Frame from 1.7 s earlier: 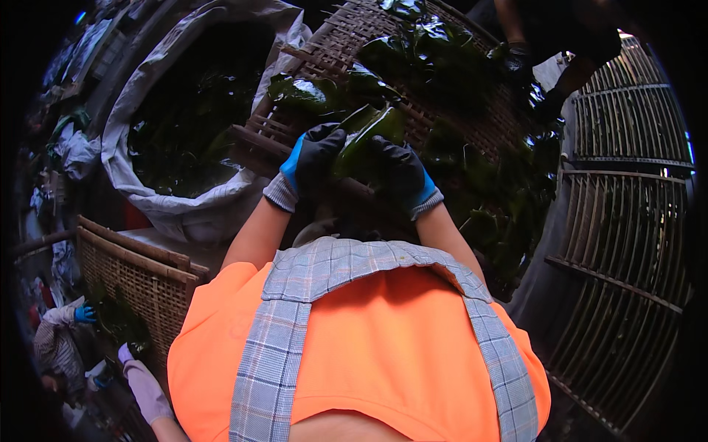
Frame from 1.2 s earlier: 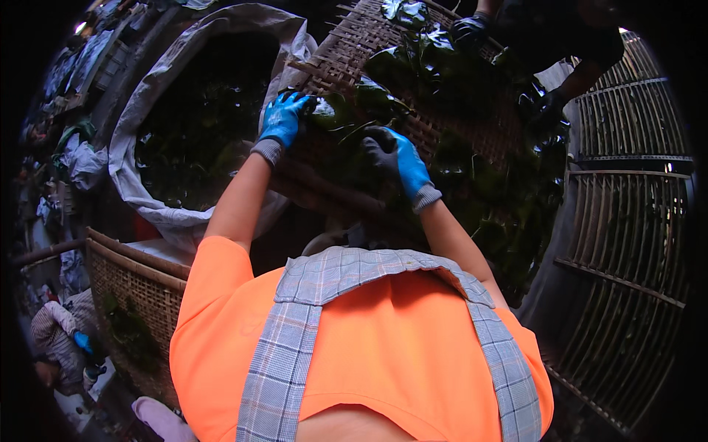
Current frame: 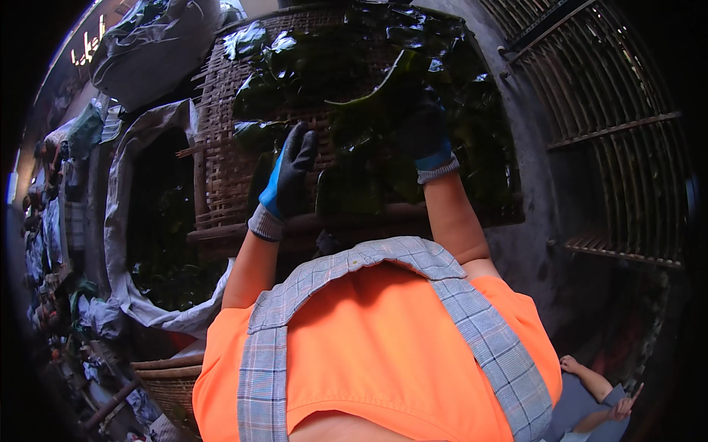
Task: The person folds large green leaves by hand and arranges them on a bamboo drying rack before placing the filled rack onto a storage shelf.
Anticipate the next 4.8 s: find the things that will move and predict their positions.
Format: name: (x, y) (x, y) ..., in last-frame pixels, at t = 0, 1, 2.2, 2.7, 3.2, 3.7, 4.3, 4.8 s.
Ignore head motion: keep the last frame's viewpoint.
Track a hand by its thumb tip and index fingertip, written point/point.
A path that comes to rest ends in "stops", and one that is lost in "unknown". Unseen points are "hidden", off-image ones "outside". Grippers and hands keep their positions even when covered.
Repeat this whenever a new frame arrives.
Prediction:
large green leaf: (378, 102) (431, 125) (429, 118) (417, 116) (385, 81) (348, 92) stops
small folded green leaf: (259, 135) (259, 135) (259, 135) (259, 135) (259, 135) (255, 141) (235, 139) (304, 154)
left hand: (309, 138)/(313, 124) (377, 130)/(386, 124) (377, 136)/(398, 137) (367, 115)/(370, 111) (339, 86)/(339, 82) (244, 156)/(234, 152) (229, 135)/(246, 125) (312, 157)/(314, 147)
right hand: (395, 102)/(388, 89) (395, 99)/(402, 90) (414, 128)/(402, 119) (429, 118)/(427, 103) (397, 79)/(399, 75) (276, 127)/(276, 110) (273, 130)/(255, 116) (323, 141)/(322, 126)

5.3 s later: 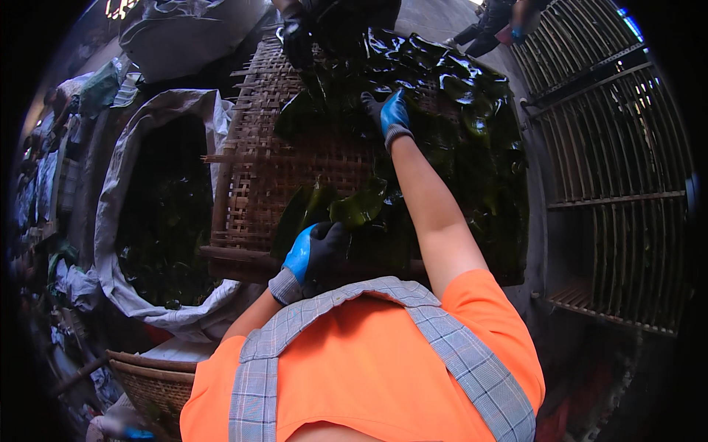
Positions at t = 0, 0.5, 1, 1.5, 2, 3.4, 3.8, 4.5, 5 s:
large green leaf: (360, 110) (367, 90) (282, 230) (262, 206) (274, 207) stops
large green leaf: hidden hidden hidden hidden (308, 109) (331, 151) (303, 152) stops
large green leaf: hidden hidden hidden hidden hidden hidden (370, 103) (324, 135) (339, 179)
left hand: (341, 227)/(344, 231) (315, 197)/(315, 185) (283, 220)/(290, 204) (256, 198)/(255, 192) (261, 210)/(254, 198) (292, 139)/(305, 132) (285, 141)/(280, 130) (300, 151)/(326, 141) (322, 171)/(336, 164)
right hand: (366, 100)/(397, 90) (388, 94)/(381, 83) (315, 201)/(317, 174) (281, 167)/(278, 155) (314, 113)/(310, 106) (368, 151)/(364, 135) (372, 130)/(381, 113) (327, 192)/(323, 160) (350, 197)/(357, 159)

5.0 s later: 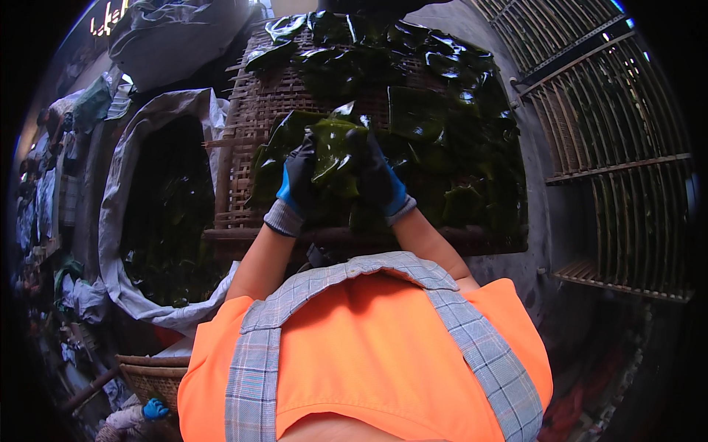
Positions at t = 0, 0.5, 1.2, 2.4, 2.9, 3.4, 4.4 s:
large green leaf: (335, 152) (344, 154) (347, 155) (385, 145) (372, 87) (357, 107) hidden
large green leaf: hidden hidden hidden hidden hidden (317, 73) (295, 71)
left hand: (319, 143)/(331, 136) (329, 152)/(340, 151) (346, 172)/(360, 154) (320, 146)/(333, 137) (362, 96)/(369, 80) (345, 102)/(343, 91) (273, 133)/(275, 124)
right hand: (346, 160)/(350, 125) (352, 146)/(356, 131) (367, 127)/(360, 118) (408, 126)/(387, 121) (396, 80)/(379, 72) (382, 96)/(386, 94) (288, 94)/(299, 70)

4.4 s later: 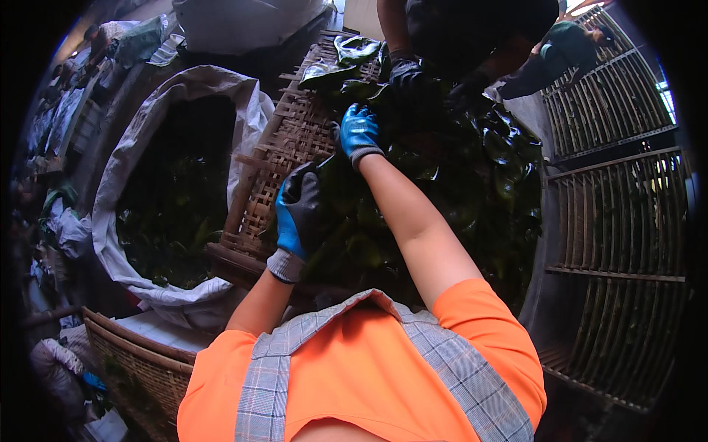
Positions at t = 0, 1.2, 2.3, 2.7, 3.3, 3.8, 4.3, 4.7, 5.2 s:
large green leaf: (352, 102) (429, 161) (362, 201) (352, 139) (344, 161) (344, 161) hidden hidden hidden
left hand: (314, 175)/(318, 164) (330, 192)/(338, 176) (331, 194)/(346, 181) (310, 156)/(307, 148) (303, 176)/(309, 165) (282, 246)/(287, 234) (211, 277)/(208, 276) (219, 262)/(213, 262) (221, 247)/(222, 244)
right hand: (337, 124)/(357, 102) (432, 184)/(426, 171) (412, 209)/(403, 198) (374, 143)/(373, 144) (421, 242)/(420, 233) (380, 238)/(378, 222) (345, 168)/(350, 146) (382, 174)/(391, 159) (384, 185)/(388, 165)

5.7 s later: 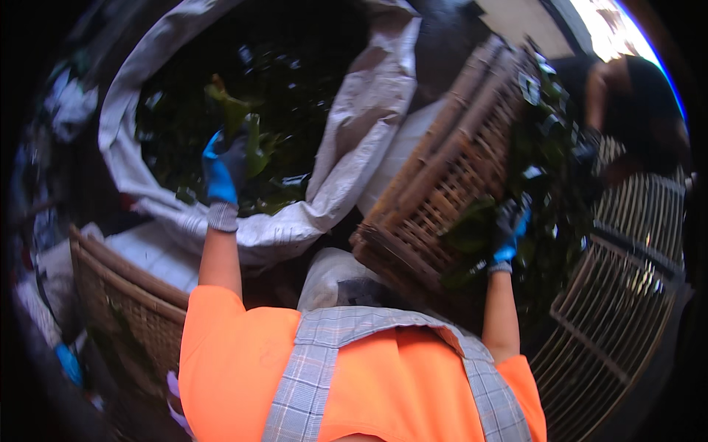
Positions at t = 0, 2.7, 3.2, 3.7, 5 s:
woven bamboo drying tray: (509, 204) (509, 204) (522, 222) stops
small glossy green leaf: (238, 124) (367, 202) (343, 191) (340, 148) (334, 104)
left hand: (240, 134)/(243, 123) (448, 182)/(448, 169) (415, 174)/(420, 174) (350, 145)/(365, 149) (314, 77)/(335, 83)
right hand: (517, 212)/(525, 201) (499, 334)/(493, 329) (496, 317)/(494, 308) (499, 318)/(489, 316) (493, 324)/(485, 324)

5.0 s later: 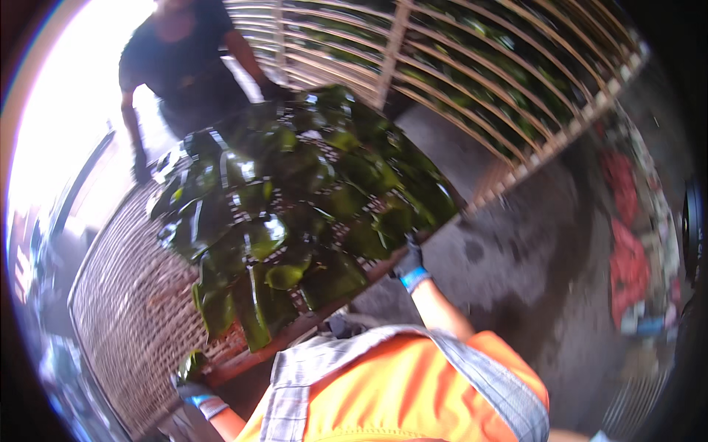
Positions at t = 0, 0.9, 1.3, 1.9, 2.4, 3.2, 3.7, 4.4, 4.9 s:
woven bamboo drying tray: (299, 210) (289, 222) (290, 219) (328, 152) (364, 117) hidden hidden hidden hidden
small glossy green leaf: (193, 365) (197, 416) (206, 406) (327, 297) (358, 231) (89, 414) hidden hidden hidden
left hand: (171, 378)/(176, 366) (167, 407)/(181, 398) (183, 407)/(199, 400) (340, 294)/(347, 286) (356, 219)/(370, 215) unknown
right hand: (404, 235)/(400, 246) (404, 247)/(397, 266) (413, 244)/(404, 255) (410, 420)/(414, 410) (446, 407)/(429, 406) unknown

